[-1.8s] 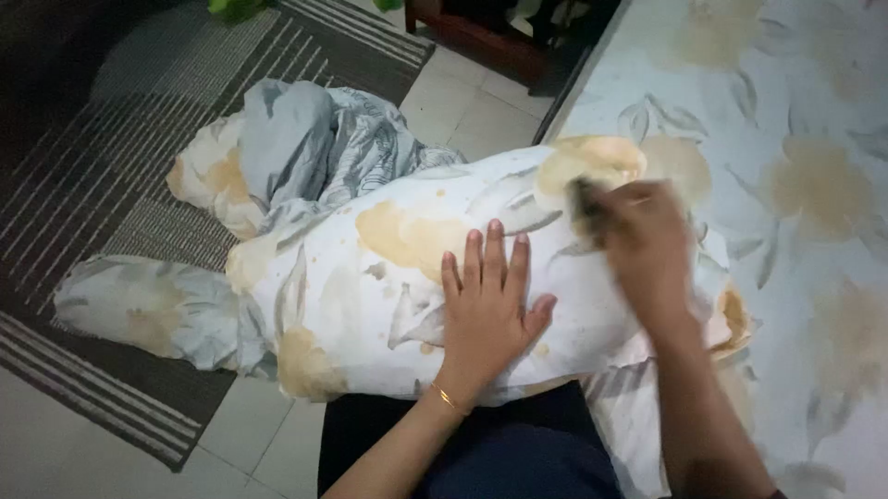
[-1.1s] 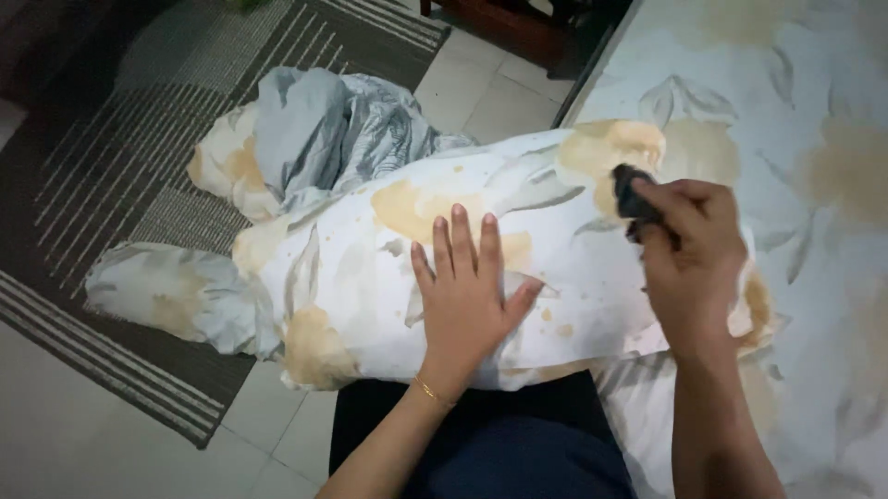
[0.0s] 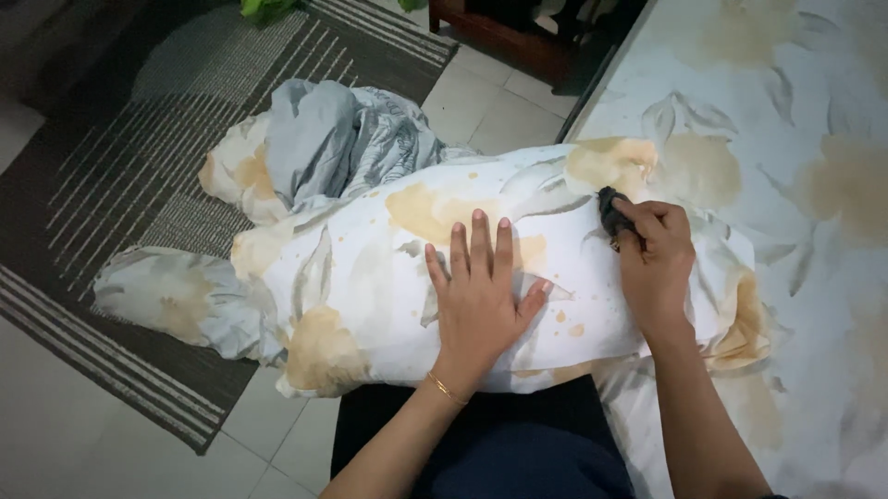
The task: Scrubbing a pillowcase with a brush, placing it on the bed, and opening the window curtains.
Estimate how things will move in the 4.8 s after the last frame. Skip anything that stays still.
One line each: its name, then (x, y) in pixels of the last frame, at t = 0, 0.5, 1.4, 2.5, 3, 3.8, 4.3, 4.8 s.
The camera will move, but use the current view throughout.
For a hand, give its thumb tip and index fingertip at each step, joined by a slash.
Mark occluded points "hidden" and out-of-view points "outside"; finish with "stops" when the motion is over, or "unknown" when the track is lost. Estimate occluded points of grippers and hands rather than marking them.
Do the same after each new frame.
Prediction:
white pillow in a yellow floral pillowcase: (497, 269) (513, 266) (498, 265) (482, 260) (489, 257) (505, 262) (519, 262) (474, 270)
small dark scrubber: (615, 216) (597, 202) (632, 187) (587, 200) (600, 198) (593, 204) (578, 147) (649, 199)
left hand: (544, 284)/(501, 222) (536, 283)/(492, 224) (545, 277)/(509, 220) (517, 266)/(449, 205) (534, 265)/(461, 190) (535, 278)/(484, 219) (530, 277)/(491, 222) (528, 285)/(497, 230)
right hand: (628, 234)/(619, 205) (621, 222)/(608, 187) (646, 212)/(636, 176) (594, 214)/(587, 185) (606, 217)/(602, 188) (601, 217)/(597, 190) (599, 175)/(586, 132) (642, 202)/(645, 192)

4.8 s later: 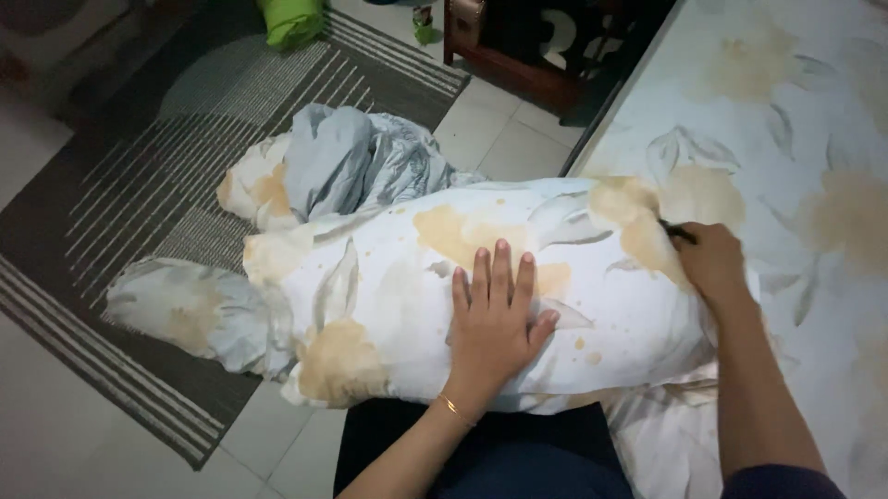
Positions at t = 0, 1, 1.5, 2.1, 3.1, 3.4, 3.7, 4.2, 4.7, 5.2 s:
white pillow in a yellow floral pillowcase: (499, 294) (527, 280) (518, 286) (536, 289) (537, 285) (535, 286) (532, 299) (534, 296) (533, 313) (523, 311)
small dark scrubber: (677, 231) (698, 180) (628, 194) (587, 173) (751, 273) (589, 316) (668, 322) (698, 308) (576, 297) (676, 279)
left hand: (553, 313)/(524, 256) (546, 305)/(521, 248) (551, 304)/(525, 250) (546, 306)/(520, 252) (545, 302)/(523, 249) (546, 302)/(523, 247) (454, 289)/(408, 250) (316, 307)/(297, 308) (377, 319)/(314, 293) (450, 332)/(405, 280)
right hand: (671, 234)/(673, 225) (704, 205)/(699, 182) (634, 204)/(630, 187) (600, 181)/(587, 170) (747, 296)/(749, 271) (604, 337)/(585, 309) (670, 349)/(668, 316) (704, 335)/(706, 308) (592, 322)/(573, 286) (688, 303)/(681, 273)

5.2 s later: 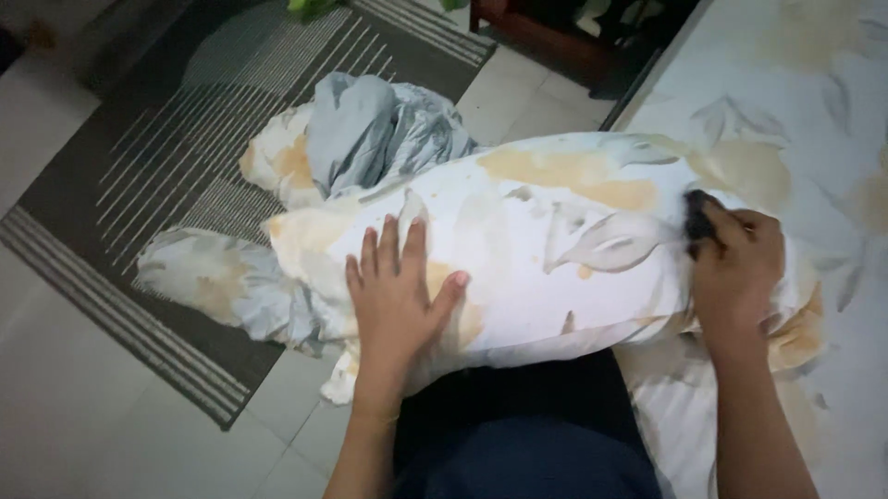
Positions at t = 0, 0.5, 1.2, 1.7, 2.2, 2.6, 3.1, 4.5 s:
white pillow in a yellow floral pillowcase: (541, 252) (549, 245) (540, 235) (539, 229) (542, 235) (525, 243) (557, 252) (551, 219)
small dark scrubber: (699, 219) (616, 282) (693, 274) (606, 194) (628, 112) (693, 146) (775, 124) (604, 139)
left hand: (463, 276)/(414, 223) (545, 290)/(532, 230) (568, 299)/(542, 227) (581, 315)/(543, 235) (582, 317)/(544, 240) (456, 207)/(407, 179) (377, 217)/(375, 225) (484, 251)/(439, 206)
right hand: (711, 244)/(707, 212) (616, 289)/(611, 283) (709, 283)/(710, 265) (614, 206)/(607, 192) (650, 137)/(630, 107) (678, 156)/(692, 155) (736, 136)/(750, 157) (634, 158)/(613, 118)

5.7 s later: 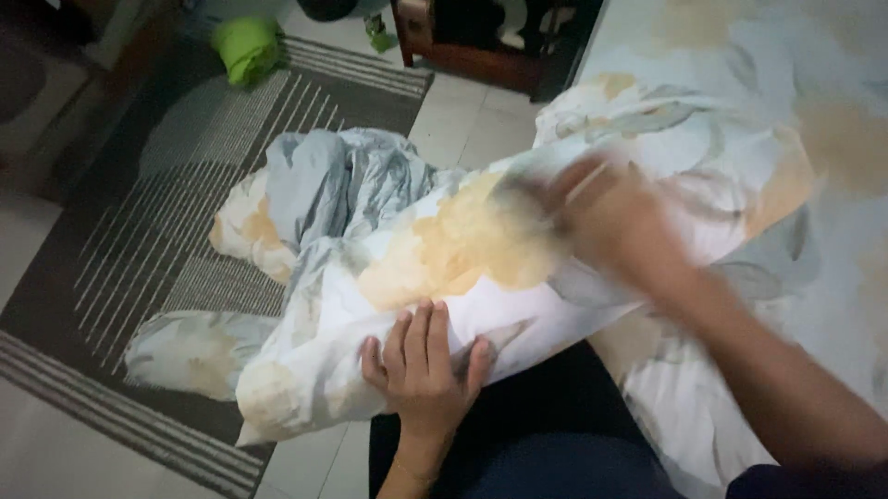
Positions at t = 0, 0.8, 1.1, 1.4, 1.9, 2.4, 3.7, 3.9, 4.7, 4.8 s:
white pillow in a yellow floral pillowcase: (527, 256) (526, 260) (539, 248) (529, 237) (524, 242) (525, 251) (521, 301) (521, 299) (513, 294) (511, 296)
small dark scrubber: (524, 197) (663, 163) (451, 200) (435, 195) (342, 271) (395, 243) (406, 298) (484, 196) (331, 326) (336, 339)
left hand: (480, 340)/(436, 311) (393, 295)/(355, 270) (385, 296)/(319, 274) (383, 305)/(311, 281) (392, 312)/(320, 289) (393, 281)/(317, 248) (472, 351)/(394, 301) (470, 354)/(394, 299) (484, 358)/(413, 304) (485, 359)/(417, 304)
right hand: (577, 210)/(585, 185) (683, 158)/(669, 141) (476, 222)/(446, 191) (459, 202)/(456, 197) (368, 262)/(337, 263) (418, 258)/(397, 246) (447, 296)/(403, 286) (503, 205)/(486, 200) (342, 324)/(324, 325) (356, 326)/(345, 330)

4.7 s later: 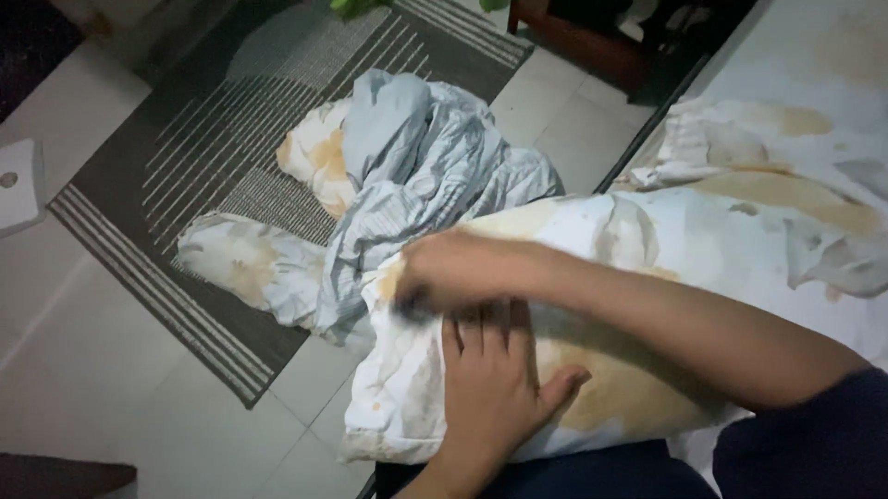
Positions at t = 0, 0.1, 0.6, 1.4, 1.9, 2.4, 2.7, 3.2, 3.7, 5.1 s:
white pillow in a yellow floral pillowcase: (631, 312) (627, 313) (632, 315) (639, 322) (646, 329) (619, 342) (621, 344) (632, 342) (630, 344) (616, 319)
small dark scrubber: (413, 302) (411, 315) (417, 303) (433, 231) (494, 271) (563, 227) (569, 220) (652, 227) (753, 241) (885, 241)
left hand: (583, 372)/(513, 300) (583, 373)/(514, 299) (589, 379)/(524, 312) (593, 386)/(542, 308) (573, 380)/(524, 301) (588, 316)/(539, 256) (568, 328)/(519, 269) (560, 326)/(513, 269) (544, 325)/(503, 270) (528, 300)/(489, 249)
right hand: (426, 303)/(405, 300) (433, 306)/(419, 308) (418, 306)/(410, 297) (445, 226)/(436, 219) (513, 265)/(499, 260) (580, 233)/(569, 216) (598, 235)/(576, 216) (680, 236)/(661, 208) (778, 258)/(767, 224) outside

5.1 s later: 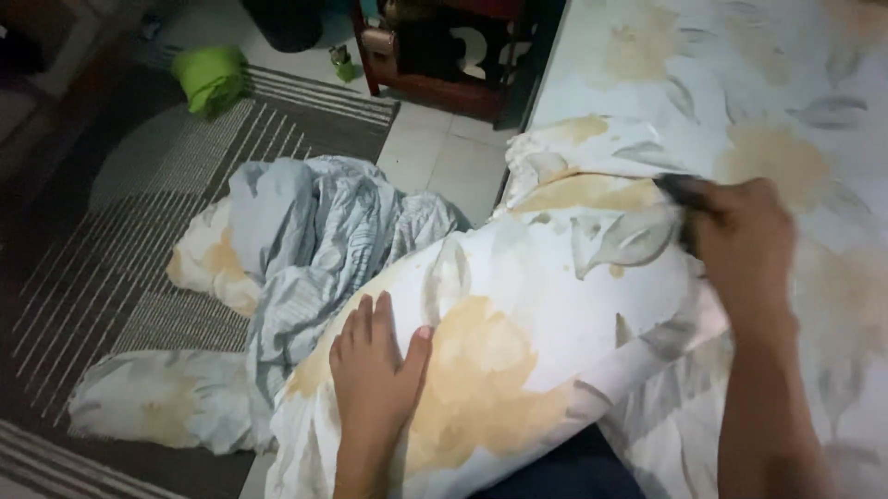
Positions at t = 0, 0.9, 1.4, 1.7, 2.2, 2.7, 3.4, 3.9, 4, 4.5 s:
white pillow in a yellow floral pillowcase: (506, 326) (520, 338) (520, 341) (519, 347) (513, 345) (511, 341) (556, 347) (543, 353) (534, 356) (492, 334)
small dark scrubber: (684, 201) (675, 149) (636, 196) (655, 153) (688, 132) (591, 164) (752, 261) (760, 279) (719, 303) (590, 230)
left hand: (425, 332)/(379, 295) (425, 341)/(385, 306) (470, 360)/(422, 299) (469, 356)/(418, 298) (464, 355)/(415, 299) (466, 357)/(414, 300) (566, 216)/(524, 162) (597, 119)/(580, 105) (613, 185)/(595, 162) (410, 278)/(389, 232)
right hand: (697, 215)/(688, 190) (661, 162)/(664, 134) (632, 211)/(627, 191) (623, 148)/(640, 142) (680, 103)/(695, 103) (586, 175)/(588, 165) (718, 268)/(720, 255) (708, 269)/(734, 236) (674, 292)/(702, 245) (582, 234)/(577, 198)

